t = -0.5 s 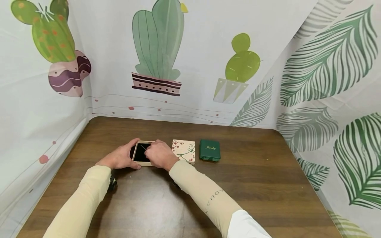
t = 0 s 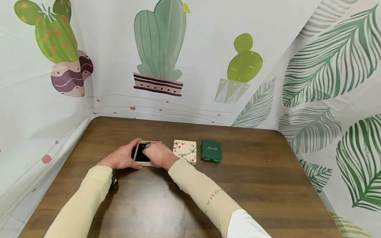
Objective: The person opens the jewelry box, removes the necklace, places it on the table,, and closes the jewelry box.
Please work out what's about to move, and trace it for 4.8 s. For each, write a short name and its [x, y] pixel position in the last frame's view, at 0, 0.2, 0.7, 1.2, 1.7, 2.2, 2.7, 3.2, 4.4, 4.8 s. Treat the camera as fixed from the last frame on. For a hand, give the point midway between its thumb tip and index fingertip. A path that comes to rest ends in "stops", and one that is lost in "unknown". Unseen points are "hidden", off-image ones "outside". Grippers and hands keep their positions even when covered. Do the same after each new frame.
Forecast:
right hand: [151, 158] [150, 158] [151, 155] [150, 152] [149, 150] [147, 152] [146, 157] [149, 156] [158, 145] [158, 144]

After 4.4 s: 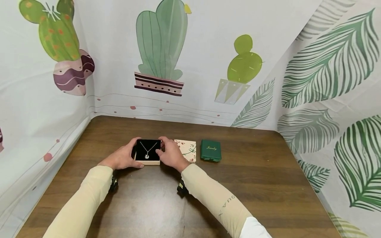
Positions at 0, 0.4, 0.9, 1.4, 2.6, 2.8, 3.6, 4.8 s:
silver pendant necklace: [147, 152] [148, 152] [147, 147] [149, 144] [147, 142] [146, 140] [146, 135] [153, 130]
left hand: [144, 152] [144, 152] [142, 152] [132, 145] [143, 144] [143, 145] [143, 144] [141, 147]
right hand: [158, 144] [158, 144] [159, 139] [162, 137] [147, 150] [149, 151] [150, 140] [154, 127]

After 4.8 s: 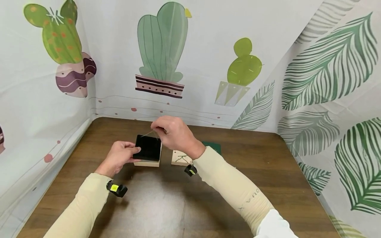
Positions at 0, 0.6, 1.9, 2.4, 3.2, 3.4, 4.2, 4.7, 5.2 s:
silver pendant necklace: [154, 132] [153, 128] [162, 123] [166, 123] [167, 123] [169, 122] [175, 119] [181, 121] [180, 125]
black velvet insert pad: [147, 148] [146, 149] [151, 155] [153, 157] [151, 160] [150, 161] [148, 167] [149, 163] [149, 160]
left hand: [141, 149] [140, 149] [145, 154] [147, 157] [144, 161] [140, 162] [141, 167] [141, 163] [140, 161]
right hand: [155, 128] [157, 123] [172, 107] [177, 105] [179, 104] [180, 103] [182, 98] [185, 98] [181, 104]

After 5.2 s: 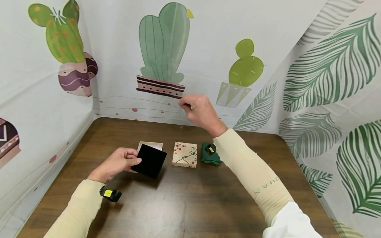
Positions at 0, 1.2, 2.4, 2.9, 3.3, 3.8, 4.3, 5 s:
silver pendant necklace: [181, 126] [174, 129] [173, 128] [172, 139] [172, 141] [171, 148] [169, 152] [169, 153]
black velvet insert pad: [149, 161] [144, 153] stops
left hand: [141, 162] [138, 155] stops
right hand: [183, 105] [177, 114] [176, 109] [174, 135] [172, 156] [166, 169] [163, 176] [162, 178]

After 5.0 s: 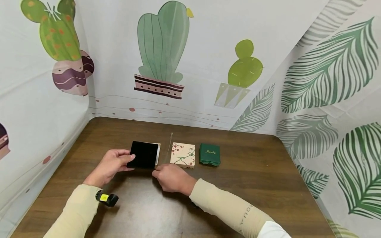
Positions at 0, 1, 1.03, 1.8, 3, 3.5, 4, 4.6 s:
black velvet insert pad: [143, 155] [148, 157] [148, 157] [153, 155] [156, 155] [156, 156] [155, 155] [152, 153]
left hand: [136, 155] [141, 154] [141, 154] [145, 154] [138, 153] [141, 154] stops
right hand: [160, 180] [161, 159] [161, 159] [160, 157] [164, 157] [161, 158] [159, 157] [156, 155]

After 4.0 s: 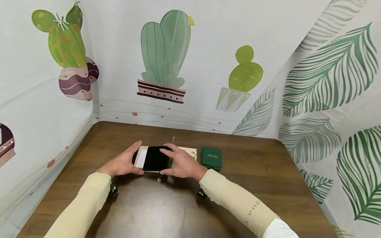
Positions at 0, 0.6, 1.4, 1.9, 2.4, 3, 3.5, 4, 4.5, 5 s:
black velvet insert pad: [157, 159] [154, 156] [152, 156] [151, 156] [148, 156] stops
right hand: [161, 161] [158, 158] [156, 158] [153, 158] [151, 158] [151, 159] [151, 159] [150, 159] [149, 160] [147, 161]

